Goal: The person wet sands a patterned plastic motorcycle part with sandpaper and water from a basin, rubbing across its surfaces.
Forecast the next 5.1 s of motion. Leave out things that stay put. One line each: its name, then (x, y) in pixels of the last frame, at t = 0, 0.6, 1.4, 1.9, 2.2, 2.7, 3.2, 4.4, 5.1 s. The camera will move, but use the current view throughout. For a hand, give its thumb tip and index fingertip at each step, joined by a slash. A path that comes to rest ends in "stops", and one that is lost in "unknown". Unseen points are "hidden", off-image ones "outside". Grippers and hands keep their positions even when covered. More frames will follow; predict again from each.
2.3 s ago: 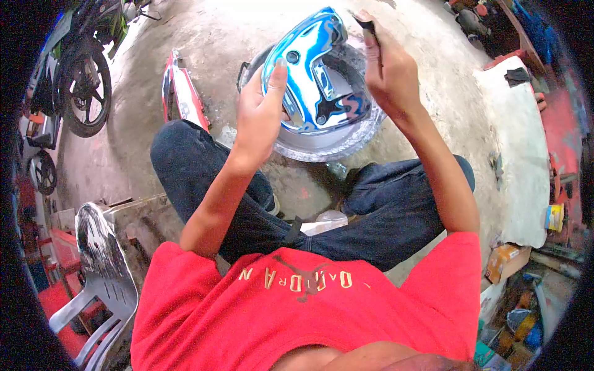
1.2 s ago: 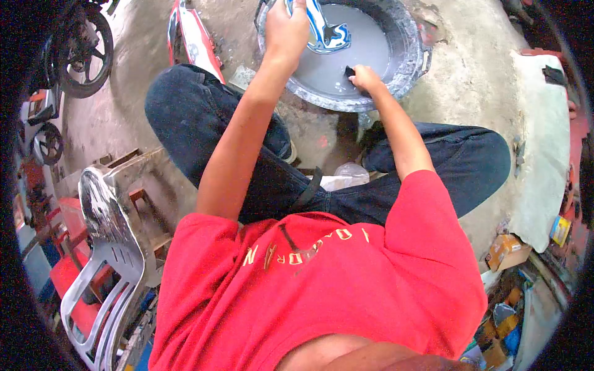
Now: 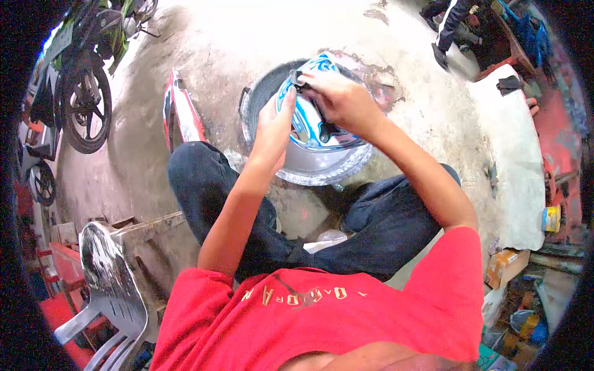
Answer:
blue and white patterned motorcycle part: (309, 116) (316, 102) (332, 106) (344, 101) (330, 102) (310, 115) (323, 104) (321, 102) (324, 106)
small dark piece of sandpaper: (297, 80) (314, 69) (326, 67) (355, 57) (347, 54) (297, 84) (333, 60) (322, 65) (337, 56)
left hand: (291, 91)/(300, 89) (287, 75)/(309, 82) (309, 54)/(332, 63) (312, 60)/(337, 74) (297, 64)/(322, 73) (280, 70)/(305, 76) (286, 72)/(311, 77) (282, 69)/(308, 73) (287, 72)/(315, 79)
right hand: (314, 92)/(306, 77) (327, 84)/(315, 69) (336, 79)/(329, 61) (354, 71)/(349, 59) (345, 69)/(337, 56) (312, 100)/(303, 77) (337, 73)/(333, 54) (331, 82)/(321, 63) (340, 66)/(332, 51)

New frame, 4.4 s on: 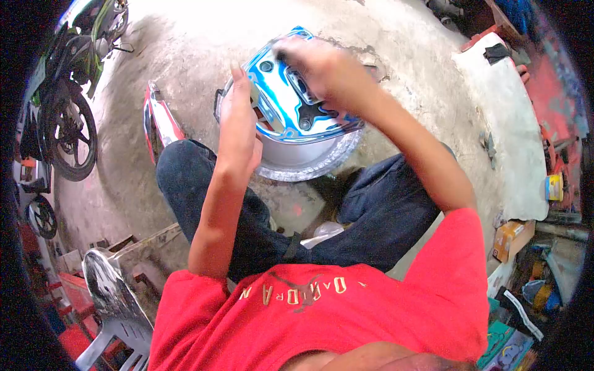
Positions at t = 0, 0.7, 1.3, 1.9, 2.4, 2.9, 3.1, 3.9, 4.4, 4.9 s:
blue and white patterned motorcycle part: (284, 95) (288, 99) (285, 98) (281, 99) (273, 92) (231, 80) (230, 81) (233, 73) (239, 78) (238, 74)
small dark piece of sandpaper: (281, 54) (298, 41) (290, 45) (260, 65) (268, 66) (258, 67) (259, 73) (236, 106) (300, 38) (240, 112)
left hand: (234, 67)/(267, 66) (240, 70)/(275, 71) (231, 72)/(268, 69) (230, 75)/(263, 72) (221, 75)/(248, 67) (195, 79)/(206, 69) (194, 79)/(205, 69) (198, 78)/(211, 66) stops
right hand: (294, 70)/(280, 52) (303, 52)/(293, 37) (292, 67)/(279, 50) (283, 80)/(268, 64) (284, 80)/(265, 58) (286, 76)/(266, 60) (285, 81)/(263, 67) (273, 107)/(243, 100) (306, 54)/(291, 36) (277, 115)/(243, 106)

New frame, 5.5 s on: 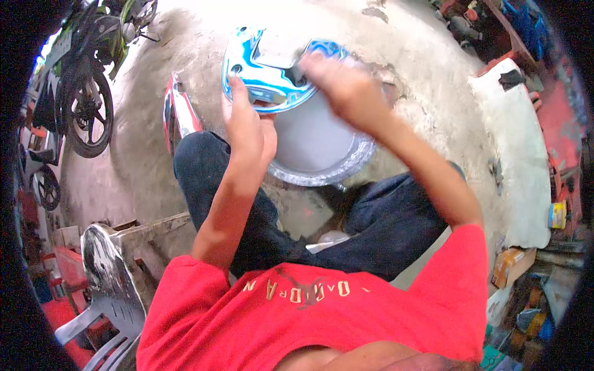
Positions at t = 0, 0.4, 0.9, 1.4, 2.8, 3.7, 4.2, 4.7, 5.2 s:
blue and white patterned motorcycle part: (269, 80) (266, 77) (271, 79) (268, 74) (276, 81) (289, 83) (318, 109) (317, 80) (332, 59)
small dark piece of sandpaper: (298, 70) (278, 101) (314, 50) (286, 88) (308, 67) (310, 67) (308, 68) (335, 46) (299, 79)
left hand: (232, 75)/(243, 65) (233, 73)/(243, 65) (234, 73)/(244, 64) (237, 70)/(249, 63) (239, 73)/(251, 63) (253, 72)/(268, 64) (314, 87)/(313, 75) (312, 99)/(304, 91) (304, 98)/(304, 89)
right hand: (324, 83)/(305, 64) (305, 111)/(284, 95) (325, 65)/(310, 48) (312, 109)/(293, 89) (330, 82)/(315, 63) (319, 80)/(309, 65) (325, 73)/(306, 56) (345, 58)/(331, 39) (323, 93)/(305, 75)

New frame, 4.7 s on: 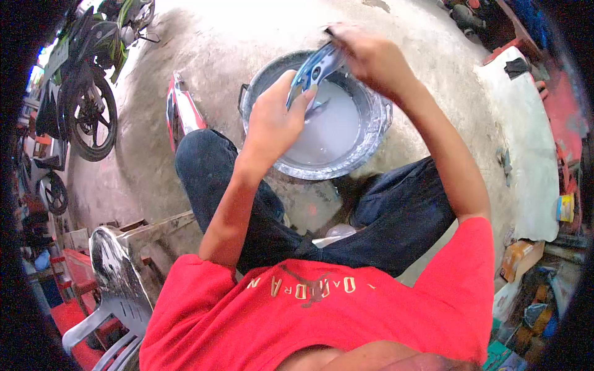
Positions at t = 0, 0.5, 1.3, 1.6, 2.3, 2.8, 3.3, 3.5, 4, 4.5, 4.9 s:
blue and white patterned motorcycle part: (314, 72) (329, 50) (315, 58) (305, 66) (307, 87) (251, 69) (261, 71) (260, 72) (266, 75) (263, 68) (270, 75)
small dark piece of sandpaper: (331, 36) (294, 72) (334, 20) (304, 41) (308, 38) (287, 76) (307, 50) (290, 63) (303, 56) (277, 81) (305, 55)
left hand: (309, 92)/(301, 84) (302, 91)/(301, 81) (299, 85)/(299, 77) (299, 85)/(299, 77) (282, 65)/(297, 69) (214, 74)/(223, 62) (221, 72)/(233, 58) (227, 72)/(243, 60) (231, 71)/(246, 59) (233, 74)/(250, 62) (233, 76)/(249, 63)
right hand: (342, 48)/(326, 29) (320, 85)/(299, 67) (351, 37)/(335, 18) (334, 64)/(313, 47) (330, 57)/(315, 37) (311, 91)/(292, 73) (329, 68)/(310, 50) (318, 76)/(299, 58) (323, 69)/(308, 49) (309, 96)/(284, 80) (327, 68)/(312, 47)

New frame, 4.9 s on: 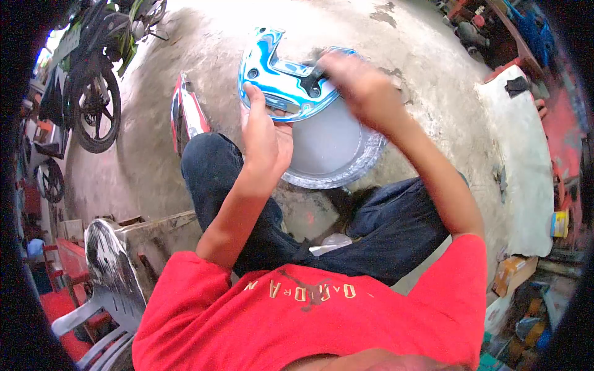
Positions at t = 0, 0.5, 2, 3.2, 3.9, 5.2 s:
blue and white patterned motorcycle part: (284, 85) (279, 84) (280, 80) (273, 93) (269, 98) (300, 119)
small dark piece of sandpaper: (318, 70) (298, 87) (284, 114) (284, 91) (286, 81) (293, 91)
left hand: (249, 83)/(264, 71) (253, 84)/(267, 74) (248, 84)/(261, 72) (253, 94)/(267, 82) (244, 102)/(261, 93) (280, 82)/(297, 84)
right hand: (338, 84)/(326, 62) (321, 105)/(303, 85) (317, 124)/(292, 112) (300, 114)/(289, 91) (293, 92)/(288, 68) (315, 111)/(295, 92)

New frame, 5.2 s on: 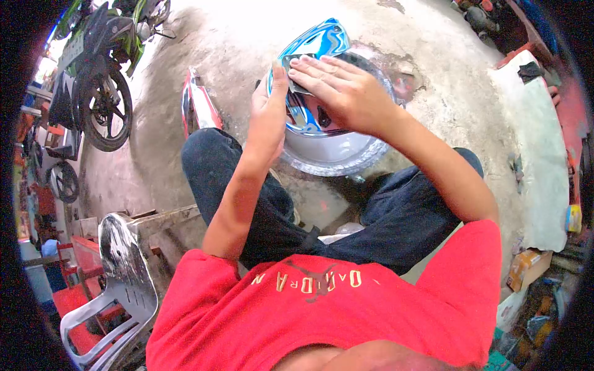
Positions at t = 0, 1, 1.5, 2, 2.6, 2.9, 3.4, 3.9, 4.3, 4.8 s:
blue and white patterned motorcycle part: (302, 102) (306, 109) (319, 98) (311, 102) (317, 96) (313, 95) (266, 71) (259, 70) (261, 71) (271, 78)
small dark piece of sandpaper: (291, 74) (293, 76) (344, 34) (301, 74) (342, 33) (320, 40) (284, 88) (322, 41) (322, 48) (288, 96)
left hand: (278, 66)/(297, 68) (271, 62)/(302, 67) (274, 63)/(305, 68) (273, 66)/(304, 69) (275, 70)/(299, 72) (270, 67)/(297, 69) (234, 63)/(248, 55) (221, 72)/(231, 58) (224, 72)/(233, 60) (239, 73)/(251, 63)
right hand: (317, 93)/(293, 74) (316, 94)/(295, 75) (349, 55)/(341, 35) (326, 80)/(309, 64) (357, 51)/(344, 39) (333, 65)/(321, 46) (311, 100)/(293, 85) (336, 60)/(319, 45) (340, 65)/(322, 46) (312, 108)/(293, 99)

